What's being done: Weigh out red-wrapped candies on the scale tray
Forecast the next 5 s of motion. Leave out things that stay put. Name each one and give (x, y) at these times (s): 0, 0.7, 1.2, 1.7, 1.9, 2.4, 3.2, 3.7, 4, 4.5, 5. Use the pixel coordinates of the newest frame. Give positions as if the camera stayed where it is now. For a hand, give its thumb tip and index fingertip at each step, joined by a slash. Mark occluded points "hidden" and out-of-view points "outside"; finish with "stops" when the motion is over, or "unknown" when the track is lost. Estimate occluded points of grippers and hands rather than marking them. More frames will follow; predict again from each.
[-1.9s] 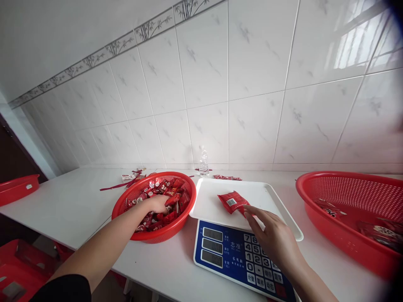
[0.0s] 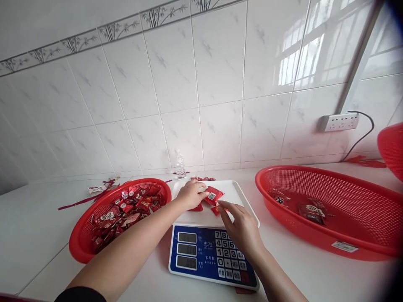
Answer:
large red snack packet with barcode: (213, 197) (229, 204) (247, 195) (246, 196) (245, 197) stops
flat bright red candy packet: (196, 206) (192, 200) (190, 196) (206, 196) stops
red and white patterned candy: hidden hidden hidden hidden hidden hidden hidden (162, 198) (182, 201) (215, 206) (199, 211)
left hand: (208, 194)/(208, 190) (220, 198)/(228, 201) (225, 219)/(214, 192) (226, 202)/(219, 182) (192, 183)/(191, 179) (142, 226)/(144, 215) (146, 224)/(149, 219) (165, 193)/(167, 193) (203, 203)/(201, 190) (221, 216)/(226, 202) unknown
right hand: (222, 207)/(217, 204) (224, 205)/(226, 190) (246, 196)/(244, 191) (242, 198)/(240, 191) (241, 198)/(239, 191) (236, 200)/(235, 195) (234, 201)/(234, 195) (236, 201)/(235, 195) (237, 200)/(235, 194) stops

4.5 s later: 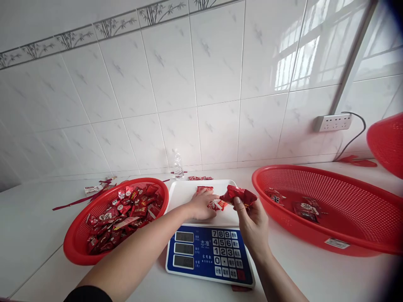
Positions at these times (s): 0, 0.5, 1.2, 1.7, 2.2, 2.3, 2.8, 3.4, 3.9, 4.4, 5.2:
large red snack packet with barcode: (239, 195) (239, 197) (237, 198) (237, 197) (240, 197) (241, 197) (206, 215) (163, 207) (164, 207) (166, 209) (167, 210)
dark red candy packet with white lettering: (219, 205) (213, 214) (213, 214) (213, 214) hidden hidden hidden (213, 212) (214, 210) (215, 209) (227, 208)
red and white patterned candy: (213, 205) (192, 211) stops
small dark red candy packet: hidden hidden (141, 209) (166, 184) (220, 206) (220, 207) hidden hidden hidden hidden hidden
right hand: (236, 198)/(233, 192) (236, 198)/(234, 192) (232, 199)/(232, 195) (233, 199)/(232, 194) (238, 198)/(236, 192) (239, 198)/(236, 192) (207, 222)/(205, 195) (212, 201)/(213, 192) (190, 219)/(186, 205) (214, 213)/(205, 200) (230, 217)/(223, 198)

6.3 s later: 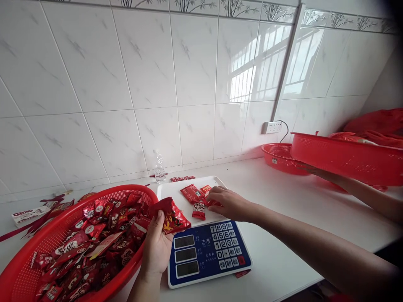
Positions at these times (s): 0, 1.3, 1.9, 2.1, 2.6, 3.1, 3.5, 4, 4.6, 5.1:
large red snack packet with barcode: (170, 216) (173, 218) (173, 218) (173, 218) (176, 219) stops
flat bright red candy packet: (191, 194) (191, 194) (191, 194) (191, 194) (191, 194) (191, 194) (191, 194) (191, 194) (188, 193) (222, 165)
dark red candy packet with white lettering: (214, 203) (239, 180) (269, 181) stops
small dark red candy packet: hidden (213, 199) (213, 199) (214, 201) (221, 200) (251, 173) hidden hidden hidden hidden
tiny orange-red candy: (206, 190) (206, 190) (206, 190) (206, 190) (206, 190) (206, 190) (206, 190) (227, 187) (251, 182) (251, 182)
left hand: (162, 209)/(168, 203) (165, 210)/(169, 204) (167, 210)/(172, 204) (167, 210)/(172, 204) (169, 212)/(176, 207) (172, 213)/(176, 206) stops
right hand: (209, 209)/(205, 207) (236, 183)/(231, 178) (221, 201)/(210, 194) (218, 204)/(208, 199) (222, 206)/(217, 199) (246, 174)/(243, 167) (208, 193)/(201, 189) (242, 170)/(238, 166) (191, 196)/(190, 187) (224, 170)/(218, 169)

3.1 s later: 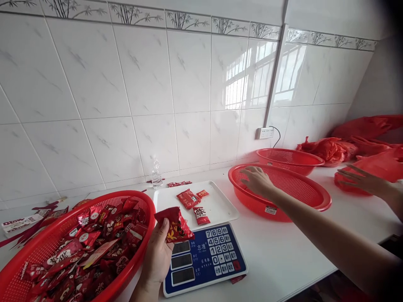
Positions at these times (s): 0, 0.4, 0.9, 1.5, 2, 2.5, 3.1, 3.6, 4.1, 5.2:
large red snack packet with barcode: (174, 226) (172, 224) (174, 226) (173, 225) (173, 225) (173, 224) (177, 223) (185, 225) (184, 223) (197, 208)
flat bright red candy packet: (188, 199) (188, 199) (188, 199) (185, 198) (217, 170) (251, 192) stops
red and white patterned candy: (201, 216) (201, 216) (201, 216) (201, 216) (201, 216) (201, 216) (242, 177) (283, 203) (283, 203) hidden
tiny orange-red candy: (203, 194) (201, 195) (224, 191) (245, 187) stops
left hand: (166, 217)/(171, 211) (165, 216)/(172, 212) (167, 218)/(173, 213) (165, 216)/(172, 212) (168, 216)/(173, 213) (168, 218)/(173, 212) (176, 223)/(176, 210) (184, 225)/(186, 213) (181, 225)/(176, 208) (185, 234)/(189, 228)
right hand: (239, 178)/(237, 172) (204, 198)/(196, 194) (235, 174)/(232, 171) (186, 201)/(185, 192) (218, 174)/(213, 174) (207, 203)/(203, 195) (241, 179)/(234, 173) (197, 224)/(192, 217) (187, 230)/(186, 229) (205, 207)/(202, 201)

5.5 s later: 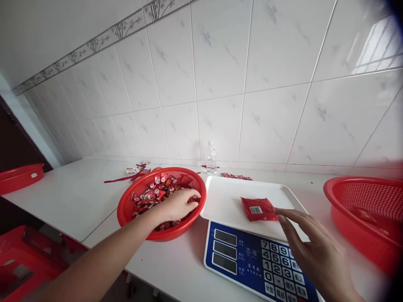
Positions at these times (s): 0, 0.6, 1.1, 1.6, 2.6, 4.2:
left hand: (197, 205)/(204, 201) (183, 206)/(186, 206) (175, 196)/(173, 198) (185, 209)/(186, 203) (230, 210)/(231, 193) (190, 207)/(190, 204)

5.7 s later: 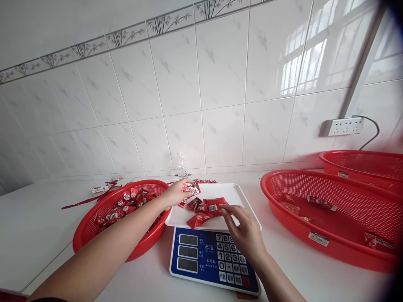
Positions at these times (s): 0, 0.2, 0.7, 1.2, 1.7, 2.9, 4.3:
red candy packet with gold emblem: (198, 220) (198, 220) (198, 220) (202, 211) stops
dark red candy packet with white lettering: (195, 204) (197, 200) (226, 207) (214, 220) (220, 217) (215, 212) (215, 212)
red and white patterned candy: (191, 190) (205, 200) (196, 203) (193, 209) (190, 217) (209, 235) (207, 231)
left hand: (192, 194)/(194, 185) (202, 202)/(206, 197) (199, 209)/(200, 198) (207, 218)/(203, 199) (194, 219)/(194, 201) (209, 243)/(209, 237) (198, 222)/(197, 236)
right hand: (224, 210)/(219, 208) (222, 211)/(220, 201) (231, 208)/(227, 205) (212, 224)/(207, 214) (227, 214)/(221, 209) (219, 232)/(217, 238) (216, 222)/(221, 241)

